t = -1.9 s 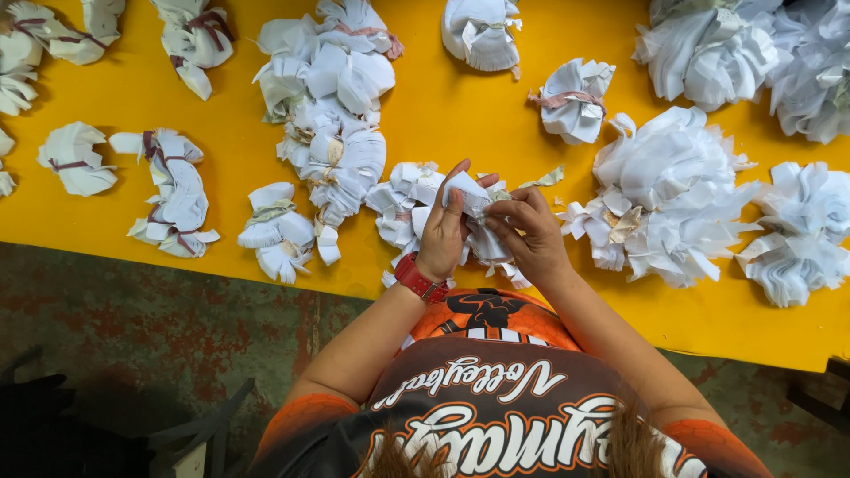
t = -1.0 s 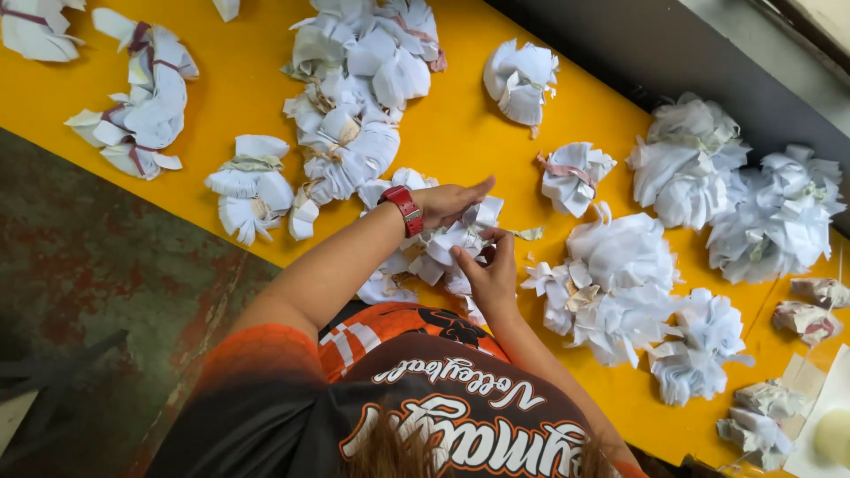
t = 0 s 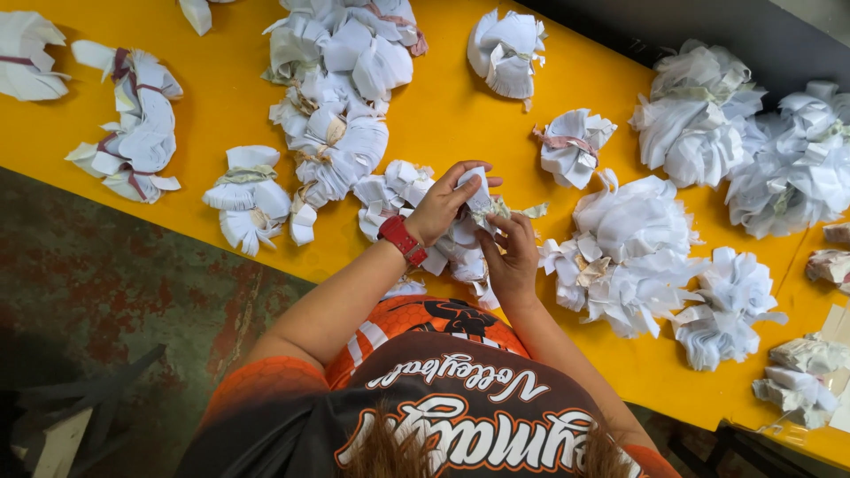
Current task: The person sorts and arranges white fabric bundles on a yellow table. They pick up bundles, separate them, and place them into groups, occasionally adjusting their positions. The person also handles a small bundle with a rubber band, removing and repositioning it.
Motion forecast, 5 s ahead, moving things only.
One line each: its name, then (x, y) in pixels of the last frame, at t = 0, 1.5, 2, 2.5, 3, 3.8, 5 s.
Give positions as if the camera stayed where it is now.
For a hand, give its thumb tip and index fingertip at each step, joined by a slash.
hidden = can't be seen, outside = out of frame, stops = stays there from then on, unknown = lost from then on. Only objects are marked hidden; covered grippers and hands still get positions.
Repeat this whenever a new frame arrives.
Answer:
small white label bundle with pale green tie: (481, 206) (478, 219) (487, 208) (485, 200) (541, 89) (495, 74) (504, 92)
thick white label bundle with green tie: (409, 182) (409, 182) (409, 182) (409, 182) (409, 182) (401, 183) (450, 206)
left hand: (478, 178)/(489, 164) (436, 190)/(453, 177) (438, 192)/(452, 185) (456, 195)/(449, 178) (430, 196)/(423, 177) (426, 194)/(422, 169) (452, 213)/(448, 154)
right hand: (480, 232)/(491, 216) (494, 223)/(491, 219) (470, 226)/(485, 198) (475, 221)/(491, 193) (526, 104)/(553, 92) (488, 116)/(478, 88) (461, 219)/(467, 198)

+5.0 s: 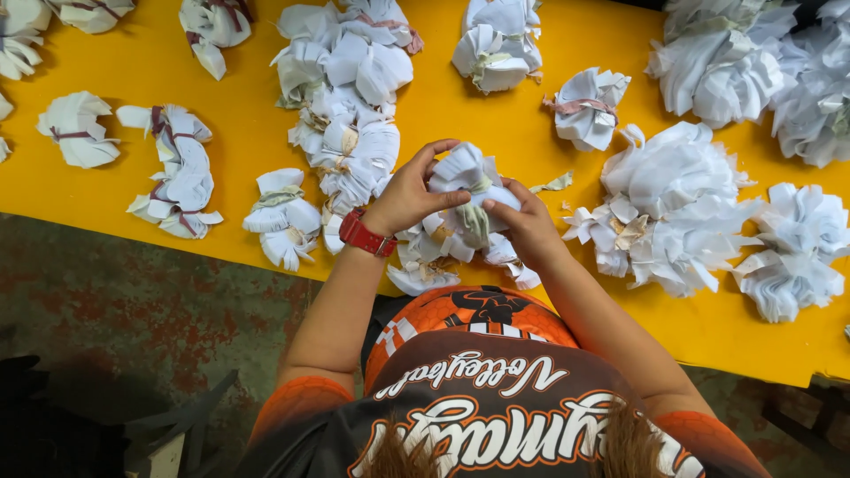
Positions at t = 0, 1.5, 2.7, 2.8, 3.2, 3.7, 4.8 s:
thick white label bundle with green tie: (469, 193) (461, 190) (477, 201) (489, 203) (512, 201) (529, 206) (512, 156)
left hand: (470, 198)/(457, 142) (456, 188)/(468, 170) (499, 240)/(481, 190) (506, 231)/(488, 176) (500, 228)/(503, 212) (506, 229)/(514, 205) (474, 228)/(478, 197)
right hand: (482, 203)/(486, 182) (479, 231)/(498, 206) (493, 222)/(506, 208) (498, 217)/(511, 203) (511, 207)/(513, 179) (505, 222)/(513, 184) (512, 168)/(521, 153)

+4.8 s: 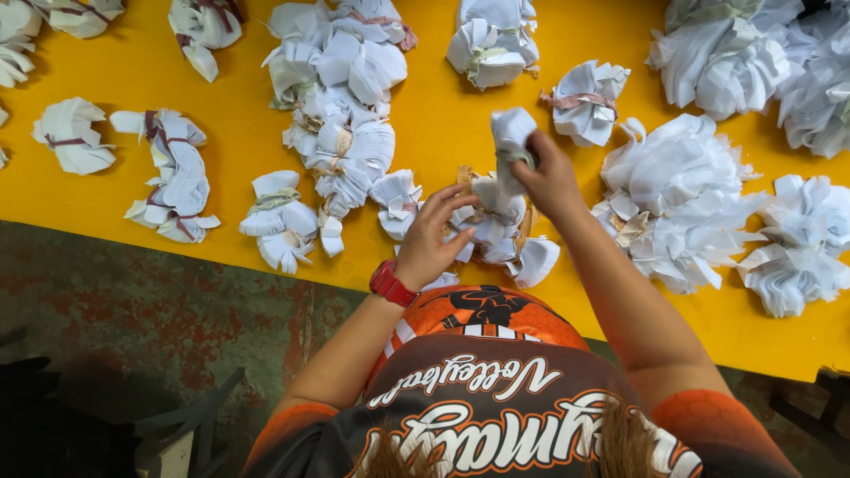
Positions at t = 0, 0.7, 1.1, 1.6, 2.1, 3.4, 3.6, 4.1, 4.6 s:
thick white label bundle with green tie: (513, 153) (473, 139) stops
white label bundle with tan tie: (491, 228) (491, 228) (480, 228) (478, 230) (516, 220) (520, 224) (516, 221) (514, 219) (513, 226)
left hand: (474, 228)/(477, 196) (453, 235)/(448, 202) (466, 256)/(470, 223) (458, 247)/(468, 222) (486, 228)/(489, 206) (505, 230)/(504, 216) (498, 227)/(491, 208) (498, 236)/(488, 204) (509, 245)/(491, 207)
right hand: (513, 165)/(522, 150) (489, 147)/(498, 104) (487, 237)/(491, 210) (480, 269)/(478, 233) (535, 231)/(547, 219) (507, 250)/(518, 232) (504, 266)/(509, 236) (530, 240)/(537, 212) (517, 238)/(521, 221)

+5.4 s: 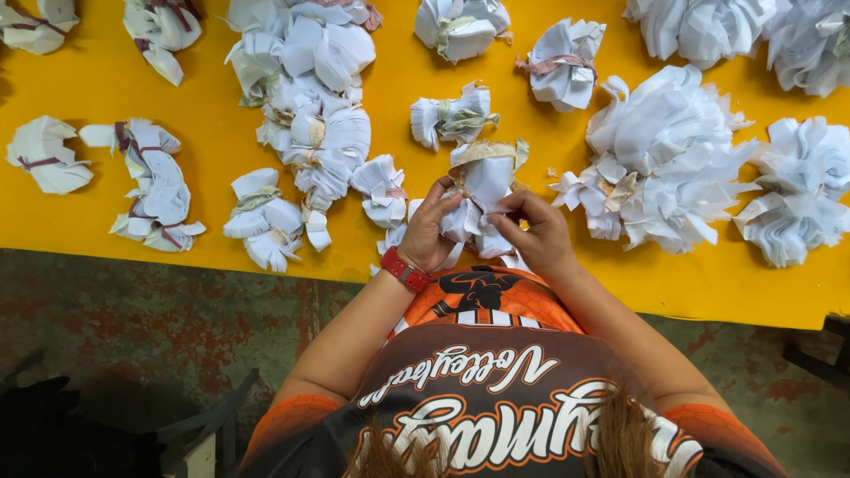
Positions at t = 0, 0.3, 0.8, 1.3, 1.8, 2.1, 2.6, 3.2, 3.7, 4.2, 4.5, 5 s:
white label bundle with tan tie: (478, 193) (477, 201) (484, 204) (479, 212) (471, 208) (468, 207) (478, 203) (507, 192) (513, 197) (504, 199) stops
left hand: (457, 193)/(460, 178) (455, 200)/(468, 183) (469, 208)/(487, 202) (458, 230)/(473, 205) (446, 204)/(462, 187) (450, 195)/(463, 185) (470, 204)/(484, 191) (496, 227)/(488, 183) (506, 241)/(492, 187) (505, 226)/(485, 190) stops
right hand: (494, 217)/(499, 209) (509, 200)/(513, 192) (517, 189)/(517, 182) (521, 198)/(519, 190) (518, 204)/(515, 198) (513, 205)/(516, 187) (488, 218)/(493, 184) (509, 186)/(512, 145) (515, 188)/(519, 148) (506, 190)/(508, 161) (508, 185)/(505, 165) (517, 173)/(504, 168)

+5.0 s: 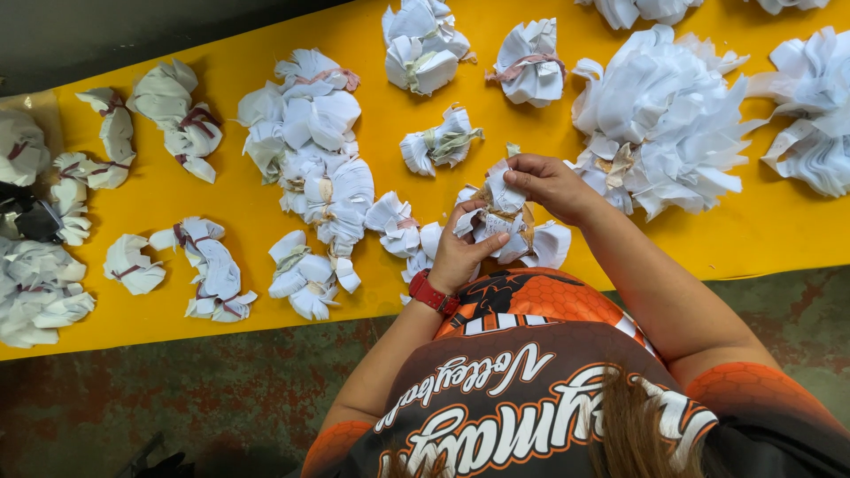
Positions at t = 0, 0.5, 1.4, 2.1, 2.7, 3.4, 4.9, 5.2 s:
white label bundle with tan tie: (498, 208) (502, 211) (483, 192) (418, 137) stops
left hand: (509, 233)/(485, 198) (521, 248)/(497, 206) (490, 225)/(466, 192) (444, 164)/(414, 146) (454, 167)/(416, 142) (484, 227)/(485, 193) (483, 219)/(477, 199) (477, 215)/(478, 189)
right hand: (508, 176)/(497, 175) (506, 179)/(497, 176) (511, 170)/(502, 157) (516, 203)/(516, 185) (517, 216)/(506, 199) (514, 202)/(505, 195) (505, 213)/(499, 203) (505, 216)/(501, 202)

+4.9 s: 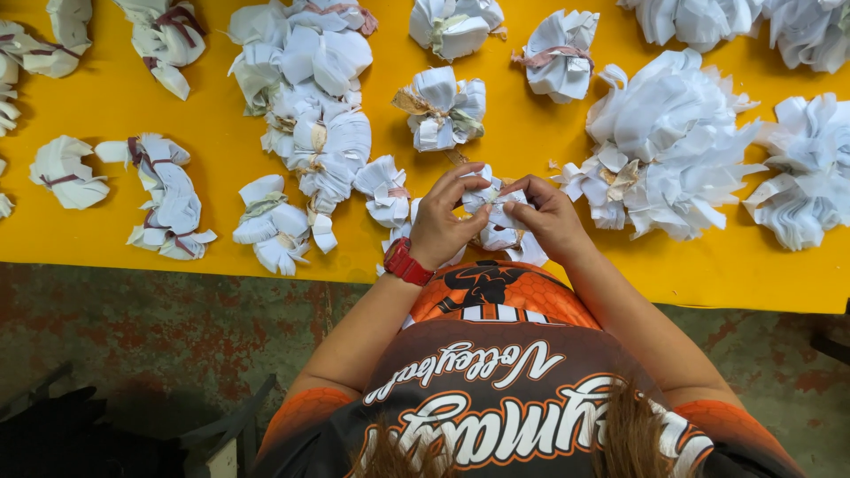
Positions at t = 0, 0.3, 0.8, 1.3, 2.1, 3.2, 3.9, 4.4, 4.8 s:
thin white label bundle with long green tie: (493, 203) (495, 207) (495, 206) (490, 214) (494, 214) (489, 208) (512, 119) (453, 24) hidden
left hand: (490, 205)/(489, 183) (485, 200)/(493, 173) (492, 213)/(493, 168) (475, 212)/(486, 148) (485, 204)/(503, 143) (483, 199)/(487, 146) (434, 198)/(430, 181) (402, 212)/(404, 201) (415, 203)/(418, 190)
right hand: (507, 204)/(502, 192) (506, 206)/(504, 192) (501, 207)/(502, 193) (496, 226)/(505, 203) (497, 238)/(502, 221) (501, 233)/(523, 203) (506, 151)/(538, 116) (467, 44)/(447, 19) (514, 249)/(494, 199)

